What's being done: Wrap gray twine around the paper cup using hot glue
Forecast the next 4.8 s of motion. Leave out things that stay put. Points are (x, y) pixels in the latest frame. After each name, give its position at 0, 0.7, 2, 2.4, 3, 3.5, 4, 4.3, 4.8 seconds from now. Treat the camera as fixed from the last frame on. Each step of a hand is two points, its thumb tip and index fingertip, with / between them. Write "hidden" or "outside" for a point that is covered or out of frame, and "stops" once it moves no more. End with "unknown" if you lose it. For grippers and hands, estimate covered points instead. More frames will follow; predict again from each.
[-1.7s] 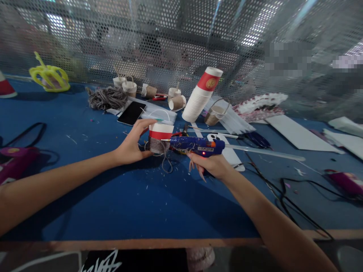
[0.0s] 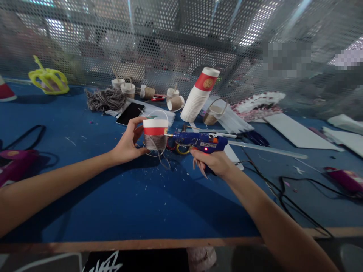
blue hot glue gun: (203, 144) (204, 142) (193, 144) (190, 143) stops
left hand: (153, 151)/(147, 122) (153, 151)/(146, 120) (152, 152)/(147, 119) (153, 150)/(151, 117) (154, 157)/(155, 122) stops
right hand: (186, 149)/(204, 167) (188, 149)/(204, 166) (187, 153)/(197, 140) (188, 145)/(193, 136) (177, 162)/(177, 165) (184, 160)/(183, 164) (179, 161)/(180, 164) (178, 165)/(179, 168) (180, 162)/(179, 166)

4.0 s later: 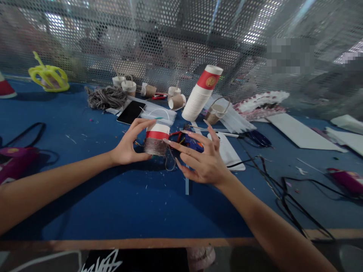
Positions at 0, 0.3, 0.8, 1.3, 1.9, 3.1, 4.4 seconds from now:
left hand: (154, 156)/(157, 120) (154, 156)/(157, 121) (153, 156)/(156, 121) (153, 157)/(156, 121) (153, 157)/(155, 121) (153, 158)/(156, 121) (156, 164)/(160, 126)
right hand: (180, 160)/(181, 164) (180, 164)/(180, 167) (181, 162)/(181, 166) (181, 165)/(179, 166) (185, 165)/(187, 170) (186, 165)/(188, 170) (172, 160)/(174, 152)

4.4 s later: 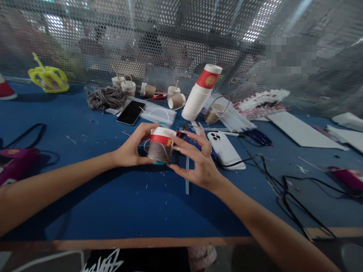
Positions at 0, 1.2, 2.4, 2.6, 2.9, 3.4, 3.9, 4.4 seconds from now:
right hand: (172, 160)/(174, 152) (177, 165)/(183, 168) (191, 161)/(188, 164) (193, 163)/(190, 167) (191, 166)/(192, 172) (190, 160)/(182, 154) (186, 158)/(176, 148) (187, 161)/(187, 147)

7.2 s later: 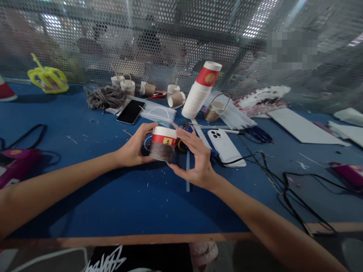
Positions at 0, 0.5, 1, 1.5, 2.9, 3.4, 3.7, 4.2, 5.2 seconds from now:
red and white paper cup wrapped with gray twine: (163, 144) (163, 145) (163, 144) (162, 143) (162, 143) (162, 144) (162, 144) (163, 145) (159, 137)
left hand: (159, 159)/(159, 125) (156, 163)/(160, 129) (155, 163)/(158, 128) (154, 162)/(159, 131) (154, 162)/(159, 130) (154, 162)/(159, 131) (154, 163)/(159, 131) (156, 160)/(158, 130) (157, 150)/(148, 122)
right hand: (171, 161)/(179, 137) (171, 161)/(189, 143) (172, 162)/(186, 158) (178, 161)/(177, 152) (185, 158)/(183, 145) (187, 156)/(190, 142) (178, 159)/(184, 139) (183, 157)/(190, 147) (185, 151)/(194, 126)

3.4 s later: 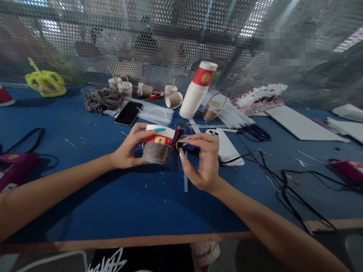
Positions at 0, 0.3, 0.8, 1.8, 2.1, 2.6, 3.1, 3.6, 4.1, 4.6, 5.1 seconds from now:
red and white paper cup wrapped with gray twine: (158, 144) (158, 145) (159, 146) (155, 138) (157, 141) (146, 130) (133, 120) (141, 125) (148, 129) (150, 134) (151, 135)
blue hot glue gun: (191, 142) (191, 142) (191, 142) (191, 142) (191, 142) (191, 142) (191, 142) (191, 142) (192, 142) (199, 136) (209, 132)
left hand: (151, 163)/(154, 132) (151, 164)/(155, 132) (153, 161)/(154, 131) (154, 151)/(143, 124) (155, 156)/(148, 128) (150, 143)/(139, 117) (145, 136)/(120, 109) (150, 142)/(130, 114) (150, 142)/(140, 112) (148, 142)/(150, 123) (156, 145)/(144, 122)
right hand: (183, 156)/(185, 142) (175, 159)/(179, 139) (180, 157)/(185, 147) (182, 151)/(188, 126) (171, 161)/(173, 130) (170, 162)/(158, 143) (191, 146)/(185, 135) (171, 172)/(157, 170) (196, 148)/(195, 140) (196, 140)/(197, 137) (200, 137)/(199, 142)

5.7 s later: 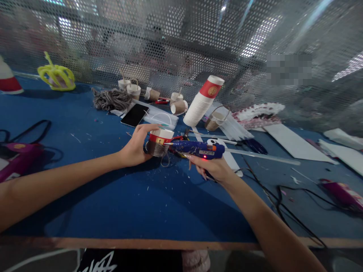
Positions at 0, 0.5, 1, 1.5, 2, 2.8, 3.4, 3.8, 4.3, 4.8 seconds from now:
red and white paper cup wrapped with gray twine: (160, 143) (160, 144) (160, 144) (160, 142) (161, 141) (161, 140) (160, 139) (157, 135) (158, 138) (161, 141)
blue hot glue gun: (202, 151) (199, 153) (200, 153) (201, 153) (203, 152) (206, 151) (209, 150) (209, 145) (195, 148) (195, 148)
left hand: (156, 150)/(159, 129) (156, 151)/(160, 130) (156, 150)/(159, 129) (156, 150)/(158, 127) (158, 150)/(161, 126) (161, 154)/(157, 125) (160, 153)/(155, 124) (158, 149)/(149, 120) (157, 147)/(159, 120) (159, 150)/(163, 124)
right hand: (184, 155)/(191, 166) (182, 156)/(190, 168) (182, 158)/(191, 168) (181, 156)/(190, 168) (182, 154)/(193, 167) (186, 153)/(196, 167) (187, 152)/(195, 164) (189, 146)/(196, 152) (196, 148)/(201, 127) (173, 170)/(176, 163)

